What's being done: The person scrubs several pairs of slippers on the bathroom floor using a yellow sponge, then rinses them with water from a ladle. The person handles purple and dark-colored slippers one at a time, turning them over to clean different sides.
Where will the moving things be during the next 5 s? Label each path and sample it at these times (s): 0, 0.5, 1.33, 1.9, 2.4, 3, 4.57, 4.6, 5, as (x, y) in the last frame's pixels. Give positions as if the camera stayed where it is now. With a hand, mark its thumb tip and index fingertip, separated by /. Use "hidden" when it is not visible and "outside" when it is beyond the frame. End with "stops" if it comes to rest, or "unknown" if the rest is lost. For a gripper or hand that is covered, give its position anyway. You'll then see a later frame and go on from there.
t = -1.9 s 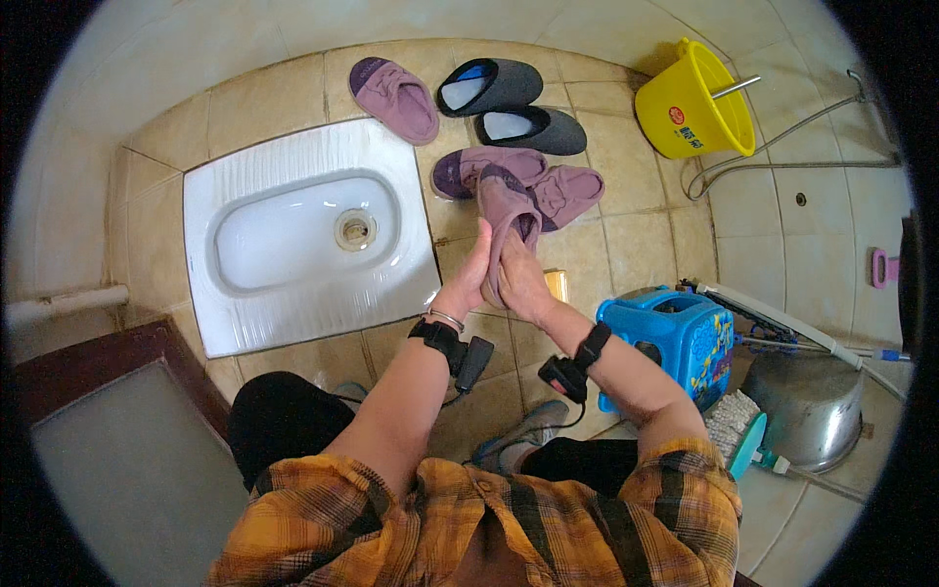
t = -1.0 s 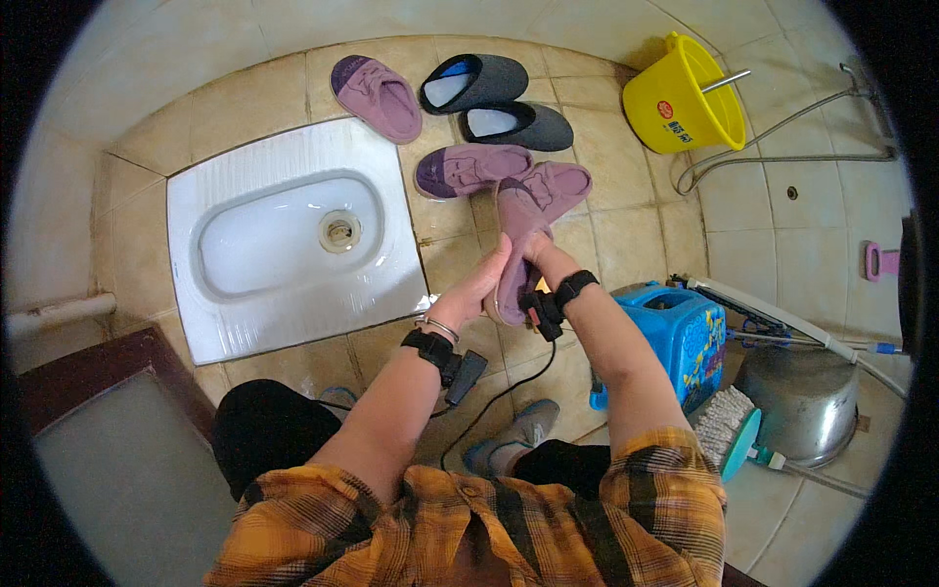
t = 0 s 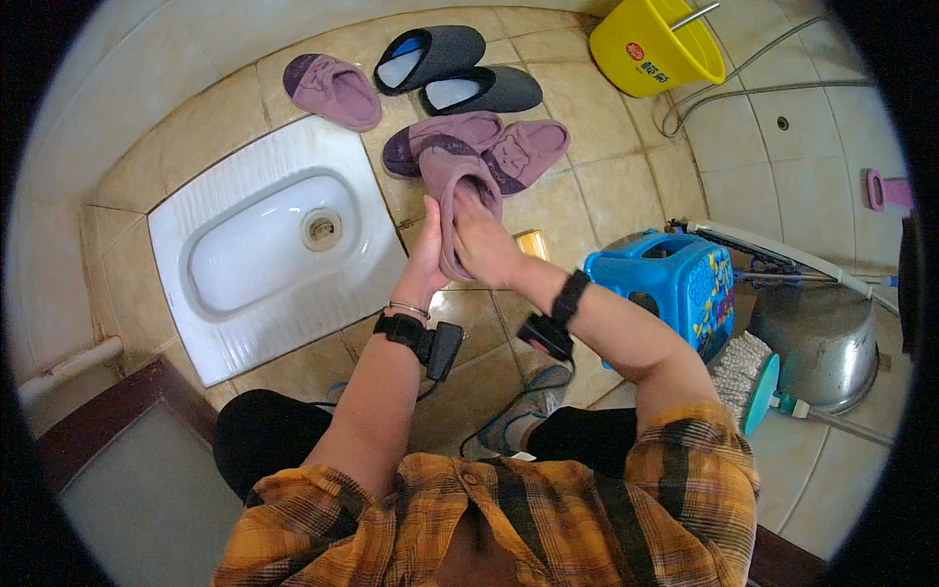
purple slipper with dark toe: (459, 198) (477, 200) (471, 197) (482, 208) (484, 208) (489, 224) (470, 194) (470, 192) (444, 208)
purple slipper with dark toe: (525, 154) (525, 154) (525, 154) (525, 154) (525, 154) (525, 154) (550, 181) (544, 182) (498, 192)
left hand: (431, 195)/(482, 203) (421, 196)/(471, 201) (416, 196)/(467, 196) (427, 202)/(477, 206) (432, 206)/(477, 214) (443, 222)/(481, 233) (460, 209)/(445, 200) (467, 205)/(457, 196) (437, 190)/(473, 180)
right hand: (455, 231)/(458, 200) (454, 258)/(460, 219) (447, 250)/(451, 213) (451, 239)/(455, 222) (453, 248)/(458, 223) (458, 257)/(461, 232) (550, 210)/(554, 195) (543, 212)/(548, 196) (508, 185)/(509, 198)

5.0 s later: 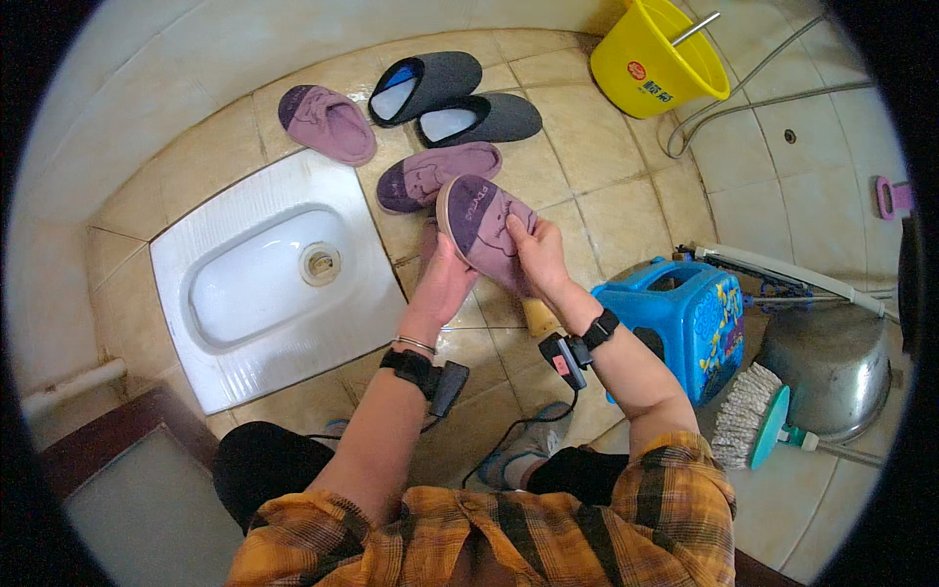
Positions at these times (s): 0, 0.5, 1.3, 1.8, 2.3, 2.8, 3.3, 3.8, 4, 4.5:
purple slipper with dark toe: (491, 232) (473, 272) (448, 252) (453, 259) (460, 266) (465, 265) (430, 248) (426, 239) (427, 234) (420, 222)
left hand: (430, 230)/(468, 217) (420, 235)/(477, 230) (397, 229)/(448, 219) (397, 231)/(447, 221) (409, 236)/(457, 229) (416, 234)/(462, 229) (367, 228)/(408, 208) (374, 230)/(419, 209) (380, 226)/(423, 209) (372, 221)/(410, 197)
right hand: (505, 222)/(507, 234) (466, 295)/(453, 276) (457, 306)/(458, 293) (454, 310)/(454, 294) (446, 289)/(446, 273) (445, 273)/(442, 261) (474, 308)/(475, 263) (440, 267)/(462, 276) (447, 256)/(471, 270) (436, 269)/(460, 240)

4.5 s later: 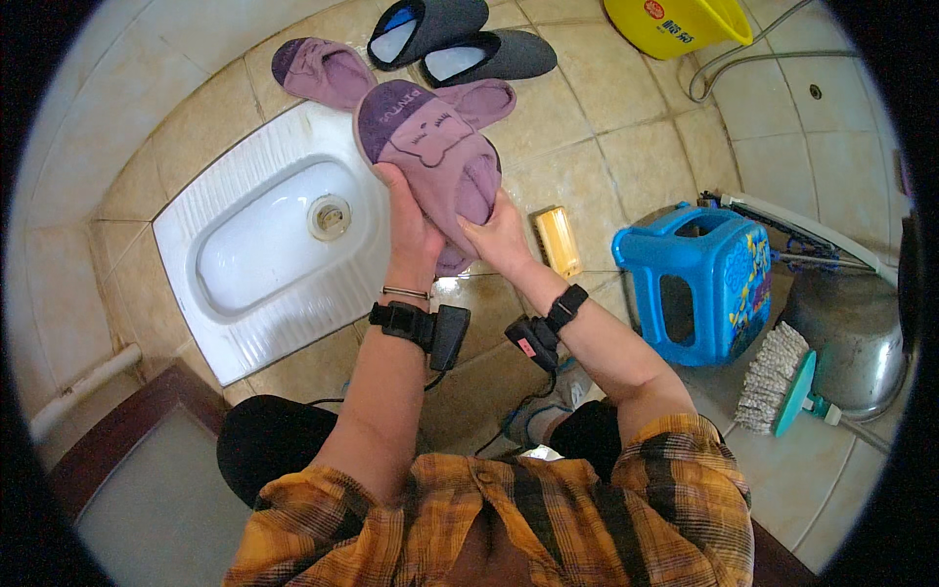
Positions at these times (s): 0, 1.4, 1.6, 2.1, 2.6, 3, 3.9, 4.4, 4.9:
purple slipper with dark toe: (453, 260) (453, 260) (453, 260) (471, 205) (455, 191) (441, 168) (416, 139) (388, 148) (392, 145)
purple slipper with dark toe: (430, 161) (437, 141) (532, 140) (567, 135) stops
left hand: (377, 165)/(418, 138) (400, 151)/(422, 134) (432, 172)/(412, 162) (450, 234)/(437, 211) (438, 176)/(448, 172) (420, 164)/(431, 153) (383, 147)/(393, 129) (351, 156)/(367, 140) (357, 154)/(370, 134)
right hand: (451, 213)/(475, 181) (513, 152)/(506, 183) (578, 166)/(568, 186) (491, 206)/(501, 211) (468, 209)/(482, 194) (450, 191)/(484, 177) (459, 176)/(477, 173) (468, 197)/(464, 174) (475, 182)/(468, 183)

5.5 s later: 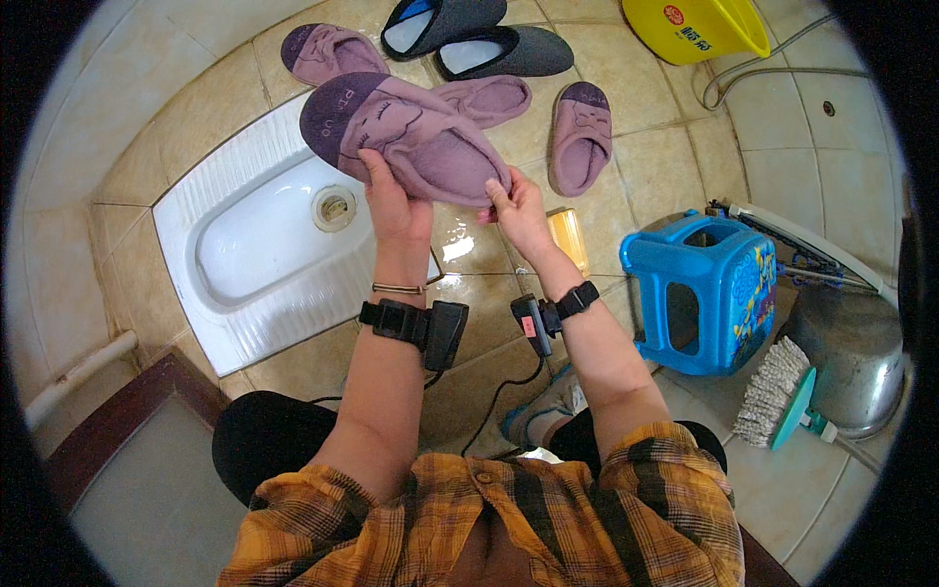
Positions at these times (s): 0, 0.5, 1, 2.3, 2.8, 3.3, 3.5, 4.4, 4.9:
purple slipper with dark toe: (405, 139) (411, 158) (489, 199) (434, 150) stops
purple slipper with dark toe: (475, 101) (475, 101) (475, 101) (413, 126) (389, 168) (433, 184) (435, 186) (442, 179) (466, 201)
left hand: (361, 149)/(378, 128) (363, 165)/(386, 144) (464, 188)/(471, 192) (426, 163)/(433, 154) (386, 170)/(452, 142) (411, 162)/(471, 144) (415, 160)/(482, 146) (422, 159)/(484, 149) (428, 156)/(485, 153)
right hand: (485, 181)/(482, 169) (462, 188)/(488, 167) (536, 203)/(542, 224) (456, 121)/(469, 135) (436, 180)/(464, 132) (455, 155)/(468, 117) (441, 163)/(479, 98) (445, 162)/(496, 109) (481, 145)/(495, 129)

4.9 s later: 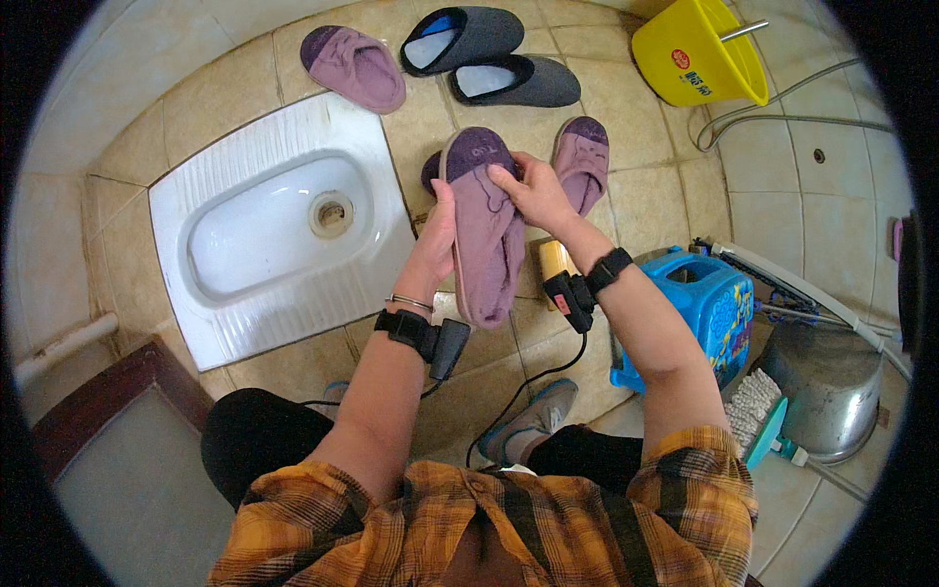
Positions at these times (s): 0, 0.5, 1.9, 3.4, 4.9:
purple slipper with dark toe: (434, 173) (513, 190) (520, 155) stops
purple slipper with dark toe: (483, 226) (462, 210) (460, 243) (482, 250) (481, 256)
yellow scrub brush: (553, 261) hidden (446, 219) (550, 214) (475, 244)
left hand: (438, 176)/(490, 179) (452, 234)/(441, 209) (434, 279)/(422, 245) (439, 279)/(436, 244) (440, 277)/(441, 245)
right hand: (488, 170)/(501, 156) (507, 212)/(520, 184) (453, 242)/(444, 206) (538, 234)/(534, 199) (496, 260)/(490, 226)

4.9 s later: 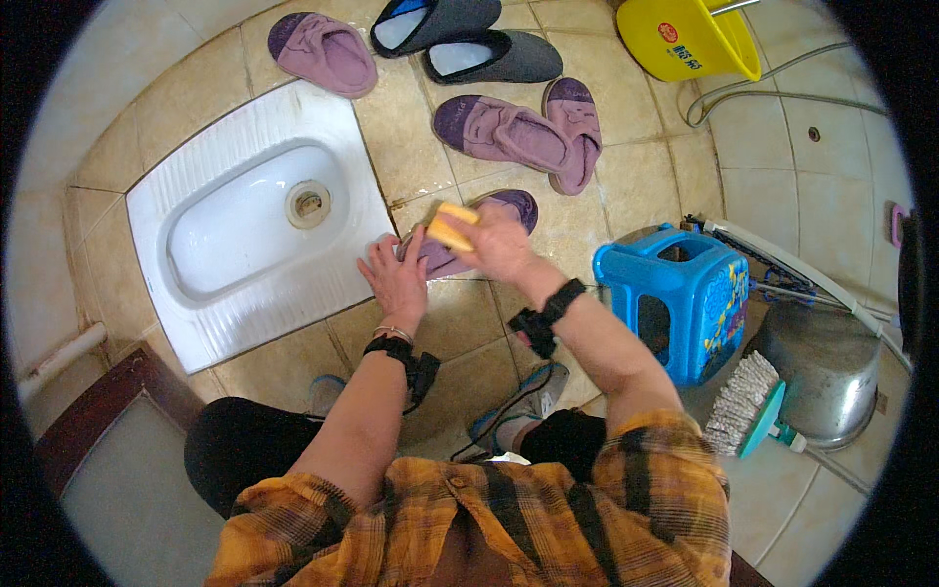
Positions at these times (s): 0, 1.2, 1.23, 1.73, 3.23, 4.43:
purple slipper with dark toe: (464, 239) (481, 239) (480, 240) (489, 245) (460, 136) (460, 136)
dark gray slipper: (493, 57) (493, 57) (493, 57) (493, 57) (493, 57) (380, 159)
yellow scrub brush: (455, 227) (555, 199) (539, 200) (584, 212) (485, 99) (442, 207)
left hand: (422, 263)/(420, 230) (430, 261)/(432, 229) (431, 261)/(432, 229) (430, 259)/(430, 226) (445, 265)/(400, 202) (373, 201)/(363, 187)
right hand: (479, 243)/(471, 208) (539, 222)/(543, 184) (530, 221)/(537, 182) (577, 235)/(595, 202) (498, 118)/(501, 90) (445, 235)/(452, 197)

